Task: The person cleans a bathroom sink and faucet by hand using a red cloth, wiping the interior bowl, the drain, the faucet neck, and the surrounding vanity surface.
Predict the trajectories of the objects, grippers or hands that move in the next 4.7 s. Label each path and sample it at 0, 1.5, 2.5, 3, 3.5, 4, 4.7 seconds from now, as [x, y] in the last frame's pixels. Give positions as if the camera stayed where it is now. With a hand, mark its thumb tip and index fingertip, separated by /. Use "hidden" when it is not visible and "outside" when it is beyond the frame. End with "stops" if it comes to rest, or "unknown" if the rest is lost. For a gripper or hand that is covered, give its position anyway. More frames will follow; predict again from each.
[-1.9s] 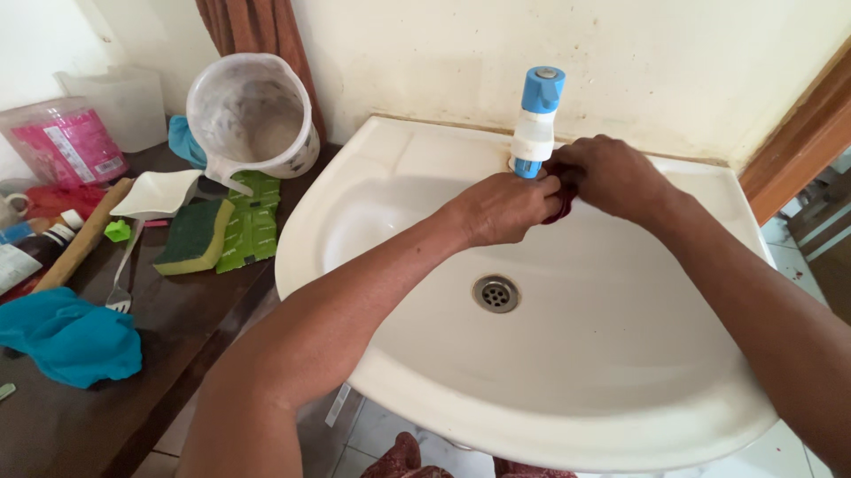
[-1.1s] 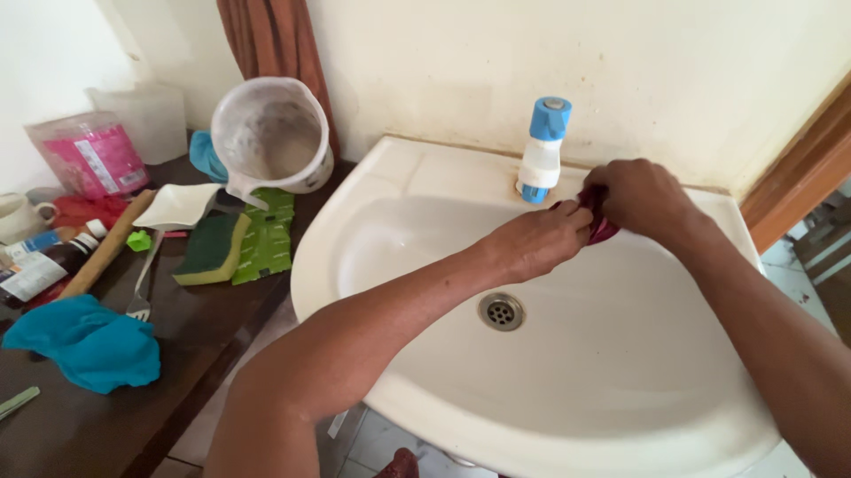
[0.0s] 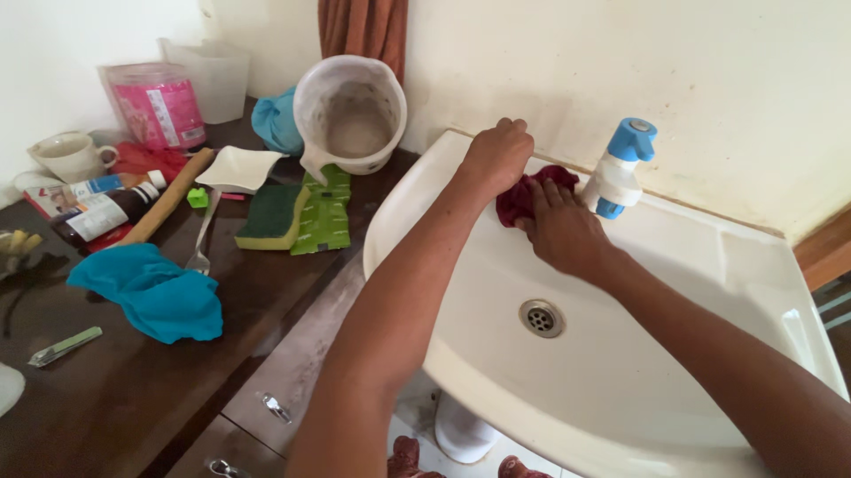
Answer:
dark red cloth: [529, 194] [469, 174] [416, 212] [408, 247] [419, 331] [414, 278] [463, 307]
left hand: [509, 159]/[514, 162] [451, 154]/[463, 154] [404, 180]/[409, 169] [394, 214]/[395, 206] [357, 329]/[361, 322] [379, 234]/[380, 231] [437, 280]/[431, 270]
right hand: [522, 224]/[538, 180] [469, 184]/[468, 168] [420, 217]/[417, 201] [401, 235]/[388, 217] [397, 336]/[382, 311] [399, 270]/[391, 243] [454, 297]/[440, 279]

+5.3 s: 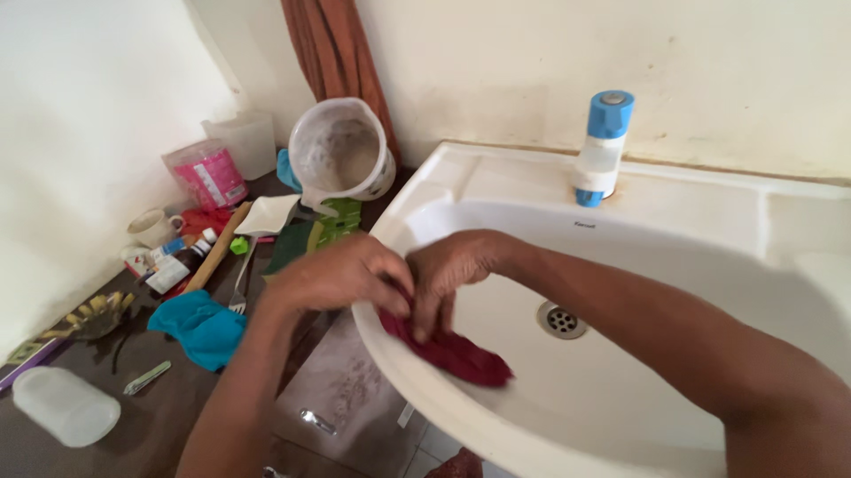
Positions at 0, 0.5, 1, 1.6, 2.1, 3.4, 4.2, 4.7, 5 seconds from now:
dark red cloth: [452, 352] [441, 213] [485, 184] [512, 198] [538, 212] [609, 337] [542, 301] [535, 341] [557, 390]
left hand: [396, 318]/[403, 307] [427, 197]/[427, 189] [469, 179]/[473, 177] [452, 219]/[452, 216] [517, 231]/[518, 237] [560, 341]/[571, 334] [523, 298]/[524, 290] [501, 334]/[504, 324] [514, 377]/[527, 376]
right hand: [426, 342]/[411, 338] [436, 207]/[439, 190] [503, 176]/[504, 180] [468, 227]/[473, 212] [556, 243]/[539, 226] [653, 346]/[636, 338] [551, 315]/[551, 297] [582, 357]/[546, 331] [603, 398]/[567, 394]

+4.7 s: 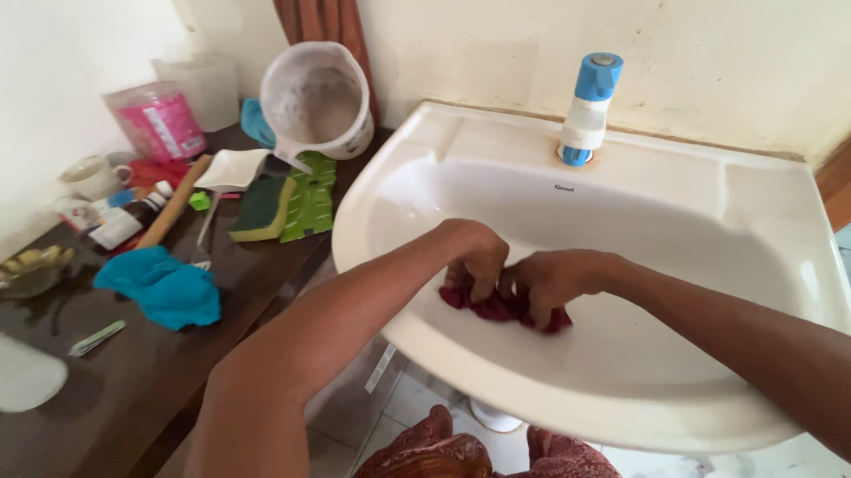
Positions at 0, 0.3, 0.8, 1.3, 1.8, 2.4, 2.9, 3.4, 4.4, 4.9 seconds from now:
dark red cloth: [503, 305] [524, 348] [463, 372] [647, 436] [687, 433] [735, 430] [419, 332] [402, 199] [468, 146] [516, 165]
left hand: [470, 300]/[472, 292] [484, 337]/[496, 337] [442, 373]/[451, 351] [611, 436]/[604, 422] outside [690, 444]/[661, 414] [385, 307]/[391, 298] [388, 188]/[384, 177] [461, 147]/[456, 143] [508, 166]/[510, 165]
right hand: [546, 318]/[513, 296] [566, 352]/[532, 352] [484, 406]/[470, 366] [682, 472]/[652, 426] outside [760, 459]/[746, 434] [419, 329]/[406, 300] [401, 185]/[392, 180] [482, 140]/[478, 140] [535, 187]/[533, 172]

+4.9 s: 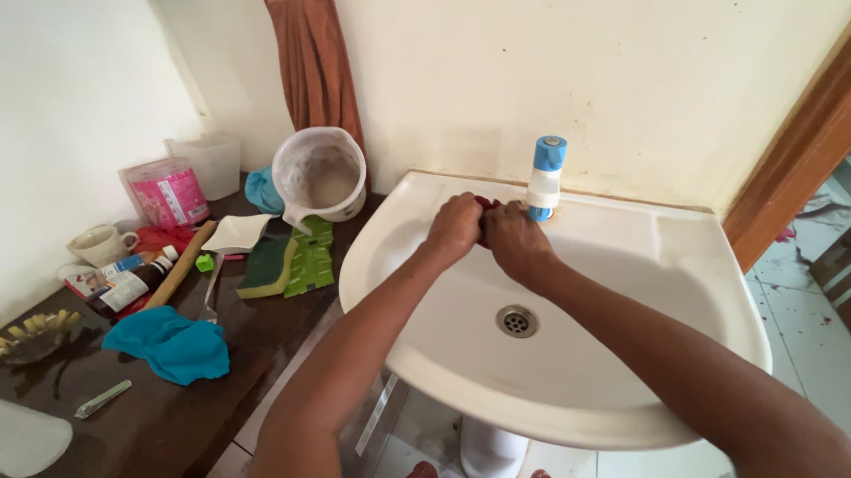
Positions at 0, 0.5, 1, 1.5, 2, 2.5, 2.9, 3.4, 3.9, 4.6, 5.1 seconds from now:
dark red cloth: [484, 219] [567, 230] [566, 214] [571, 231] [583, 242] [570, 224] [592, 250] [615, 271] [553, 243] [524, 221] [497, 222]
left hand: [478, 220]/[479, 220] [577, 248]/[572, 224] [564, 251]/[569, 217] [559, 257]/[568, 219] [560, 255]/[573, 234] [567, 241]/[569, 226] [549, 246]/[567, 239] [576, 264]/[597, 261] [526, 245]/[521, 248] [503, 225]/[504, 201] [484, 209]/[490, 205]
right hand: [502, 237]/[499, 225] [571, 225]/[563, 220] [574, 219]/[566, 205] [573, 216]/[558, 210] [578, 227]/[566, 217] [572, 210]/[558, 193] [581, 231]/[582, 220] [607, 247]/[609, 240] [565, 251]/[548, 221] [541, 236]/[545, 218] [537, 251]/[509, 217]

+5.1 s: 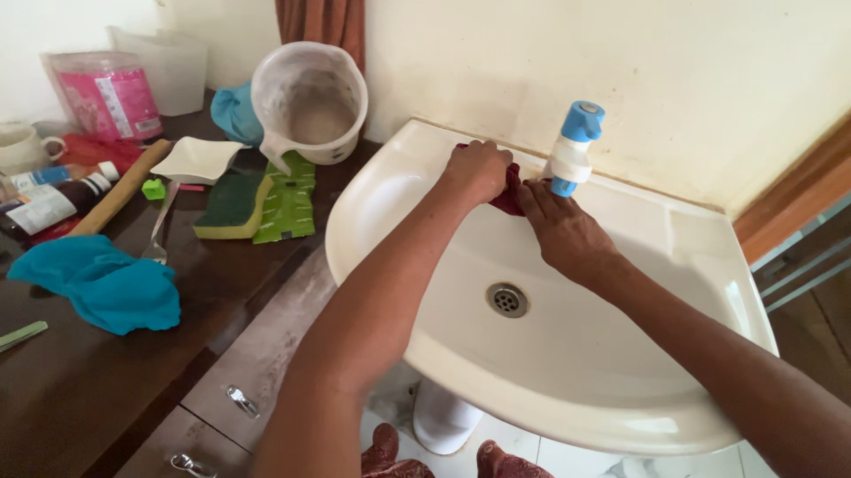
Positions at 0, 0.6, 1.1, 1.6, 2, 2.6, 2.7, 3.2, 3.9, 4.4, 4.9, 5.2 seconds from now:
dark red cloth: [509, 190] [502, 159] [471, 146] [451, 150] [451, 148] [473, 151] [470, 147] [432, 141] [422, 165] [374, 212] [375, 287] [398, 328]
left hand: [496, 173]/[501, 169] [488, 153]/[489, 142] [451, 143]/[460, 138] [434, 132]/[435, 134] [435, 127]/[442, 128] [462, 144]/[471, 143] [451, 138]/[466, 138] [417, 128]/[423, 129] [407, 167]/[402, 158] [342, 210]/[354, 198] [325, 279]/[341, 264] [346, 322]/[362, 311]
right hand: [550, 227]/[527, 186] [514, 169]/[496, 156] [498, 154]/[487, 146] [469, 164]/[470, 147] [474, 152]/[457, 138] [506, 165]/[510, 165] [498, 151]/[500, 157] [454, 150]/[429, 121] [428, 173]/[414, 152] [382, 222]/[371, 189] [365, 303]/[360, 269] [396, 361]/[394, 308]

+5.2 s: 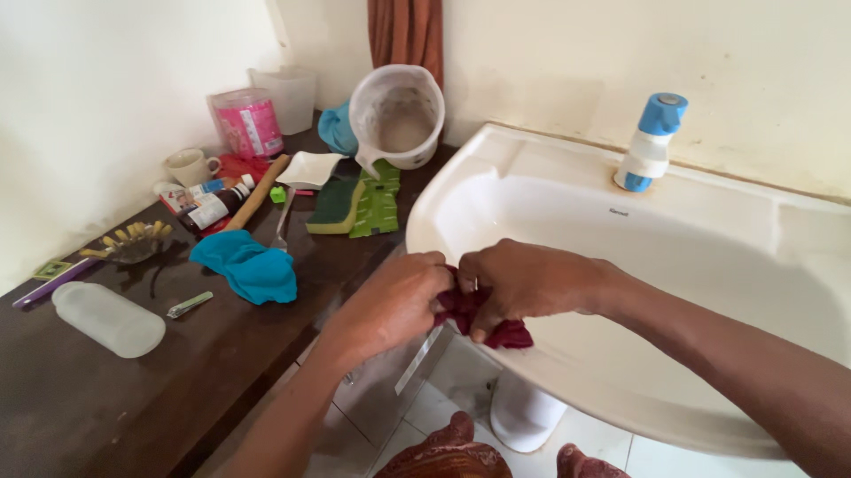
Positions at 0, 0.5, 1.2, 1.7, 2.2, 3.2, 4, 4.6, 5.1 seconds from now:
dark red cloth: [479, 315] [572, 368] [549, 289] [540, 276] [592, 363] [602, 255] [591, 305] [551, 285] [566, 293]
left hand: [434, 306]/[448, 298] [530, 359]/[535, 352] [543, 284]/[537, 283] [524, 250]/[525, 252] [551, 352]/[565, 351] [578, 245]/[587, 248] [567, 295]/[576, 300] [547, 265]/[550, 265] [555, 265]/[560, 270]
right hand: [475, 340]/[476, 297] [595, 391]/[552, 373] [556, 302]/[552, 286] [565, 285]/[557, 272] [592, 363]/[565, 346] [623, 260]/[626, 265] [609, 298]/[612, 303] [574, 294]/[566, 290] [587, 301]/[593, 305]

